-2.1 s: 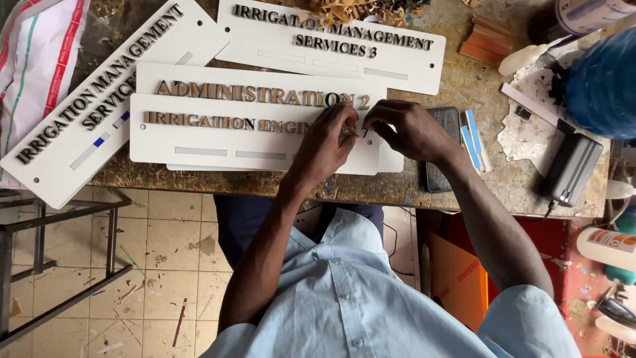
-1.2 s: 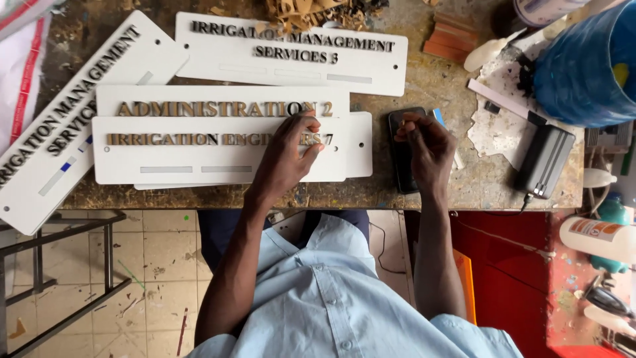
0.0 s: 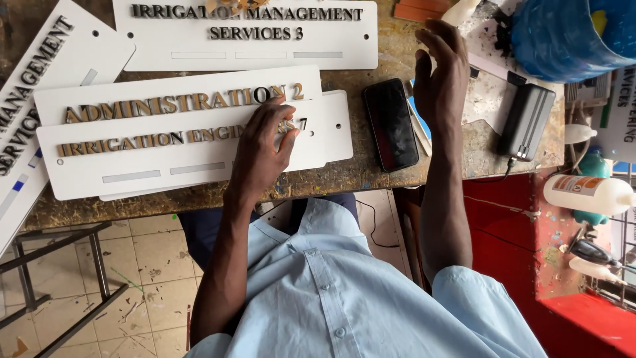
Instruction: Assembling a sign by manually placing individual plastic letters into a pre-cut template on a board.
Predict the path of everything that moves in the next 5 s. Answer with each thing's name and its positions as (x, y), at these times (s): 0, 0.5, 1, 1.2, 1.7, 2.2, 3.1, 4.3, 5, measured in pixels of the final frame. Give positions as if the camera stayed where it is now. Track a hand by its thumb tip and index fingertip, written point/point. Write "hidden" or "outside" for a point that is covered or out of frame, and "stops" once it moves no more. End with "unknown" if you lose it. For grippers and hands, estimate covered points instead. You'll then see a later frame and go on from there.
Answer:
brown backing paper scrap: hidden hidden hidden hidden hidden hidden (285, 126) (428, 58) hidden
left hand: (294, 131)/(293, 114) (287, 134)/(283, 125) (287, 134)/(283, 125) (286, 134)/(279, 123) (287, 135)/(278, 124) (288, 135)/(269, 111) (287, 136)/(272, 116) (279, 135)/(279, 127) (273, 141)/(274, 122)
right hand: (423, 54)/(416, 37) (302, 123)/(295, 116) (293, 114)/(291, 112) (295, 114)/(285, 116) (290, 110)/(283, 116) (308, 118)/(304, 115) (297, 117)/(295, 117) (440, 48)/(425, 45) (288, 125)/(282, 126)

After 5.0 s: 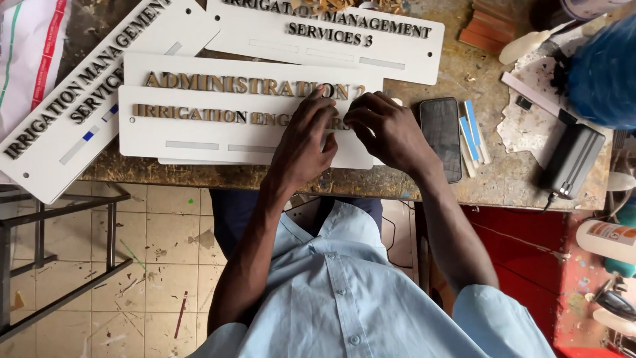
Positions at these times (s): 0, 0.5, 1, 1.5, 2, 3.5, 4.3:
right hand: (352, 122)/(346, 122) (345, 122)/(345, 128) (347, 122)/(347, 128) (345, 124)/(344, 127) (346, 124)/(342, 125) (336, 129)/(342, 125) (342, 131)/(336, 126)

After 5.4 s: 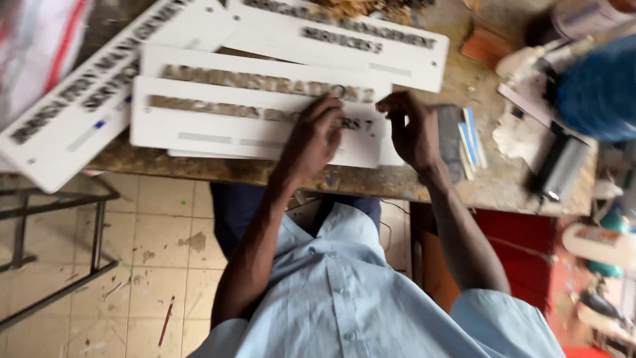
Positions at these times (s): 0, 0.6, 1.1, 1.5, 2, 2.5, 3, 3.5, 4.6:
brown backing paper scrap: (380, 111) (478, 85) hidden hidden hidden hidden hidden hidden hidden
left hand: (340, 131)/(344, 118) (342, 128)/(344, 118) (341, 128)/(345, 110) (335, 134)/(335, 94) (324, 131)/(331, 91) (328, 127)/(321, 116) stops
right hand: (387, 105)/(382, 106) (497, 80)/(488, 75) (430, 98)/(426, 95) (340, 121)/(338, 119) stops

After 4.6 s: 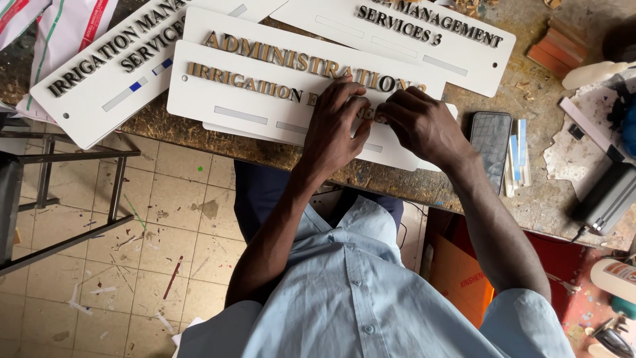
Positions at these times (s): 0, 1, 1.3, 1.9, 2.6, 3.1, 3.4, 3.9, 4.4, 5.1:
brown backing paper scrap: hidden hidden hidden hidden (378, 116) (431, 108) (530, 95) (535, 99) hidden hidden
left hand: (371, 120)/(367, 109) (370, 120)/(366, 111) (371, 120)/(366, 110) (370, 120)/(366, 110) (370, 120)/(366, 111) (366, 122)/(366, 110) (363, 121)/(369, 110) (367, 119)/(370, 109) (358, 120)/(366, 103) (361, 123)/(365, 90)
right hand: (384, 115)/(382, 117) (389, 114)/(385, 113) (387, 115)/(382, 117) (383, 112)/(385, 118) (390, 113)/(389, 114) (445, 107)/(440, 102) (536, 102)/(533, 99) (549, 102)/(539, 98) (396, 115)/(395, 112) (372, 110)/(369, 109)

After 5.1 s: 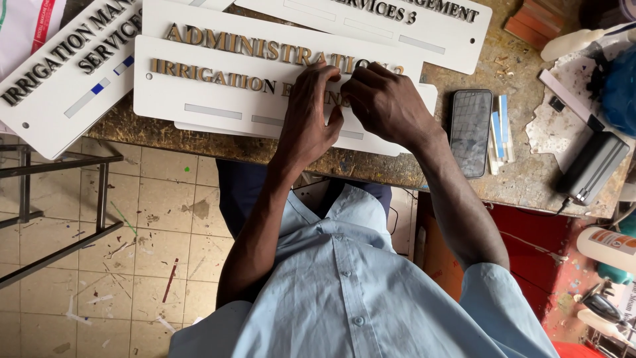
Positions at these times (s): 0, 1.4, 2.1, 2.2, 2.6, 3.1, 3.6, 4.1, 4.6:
brown backing paper scrap: hidden hidden hidden hidden (343, 103) (384, 82) (511, 75) (511, 76) hidden
left hand: (340, 109)/(340, 73) (340, 109)/(339, 77) (342, 111)/(340, 76) (341, 111)/(340, 76) (340, 110)/(339, 76) (336, 107)/(342, 93) (338, 106)/(344, 95) (337, 105)/(343, 95) (335, 106)/(341, 90)
right hand: (349, 94)/(347, 93) (351, 97)/(349, 91) (347, 97)/(348, 97) (347, 97)/(347, 97) (356, 95)/(354, 95) (397, 82)/(390, 75) (519, 75)/(515, 69) (520, 76)/(515, 67) (407, 87)/(405, 82)

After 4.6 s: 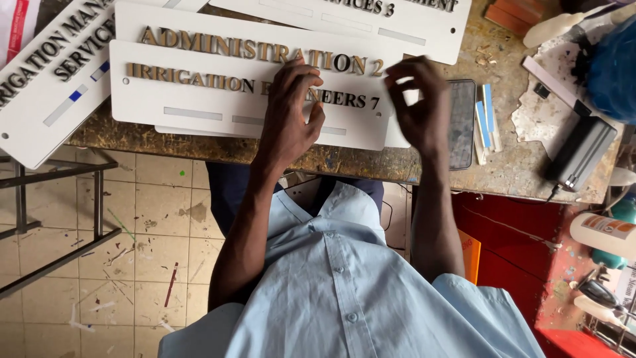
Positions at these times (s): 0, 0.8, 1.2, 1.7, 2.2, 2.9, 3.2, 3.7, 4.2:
brown backing paper scrap: hidden hidden hidden hidden hidden (315, 96) (327, 80) (476, 70) hidden
left hand: (317, 103)/(321, 86) (307, 105)/(303, 77) (307, 104)/(302, 85) (306, 104)/(302, 81) (305, 104)/(303, 90) (305, 104)/(304, 90) (305, 105)/(305, 92) (309, 98)/(307, 87) (307, 98)/(305, 84)
right hand: (387, 80)/(385, 76) (316, 88)/(315, 87) (311, 89)/(312, 89) (314, 92)/(311, 87) (321, 90)/(319, 91) (325, 88)/(318, 89) (340, 80)/(331, 78) (484, 74)/(500, 67) (451, 79)/(457, 70)

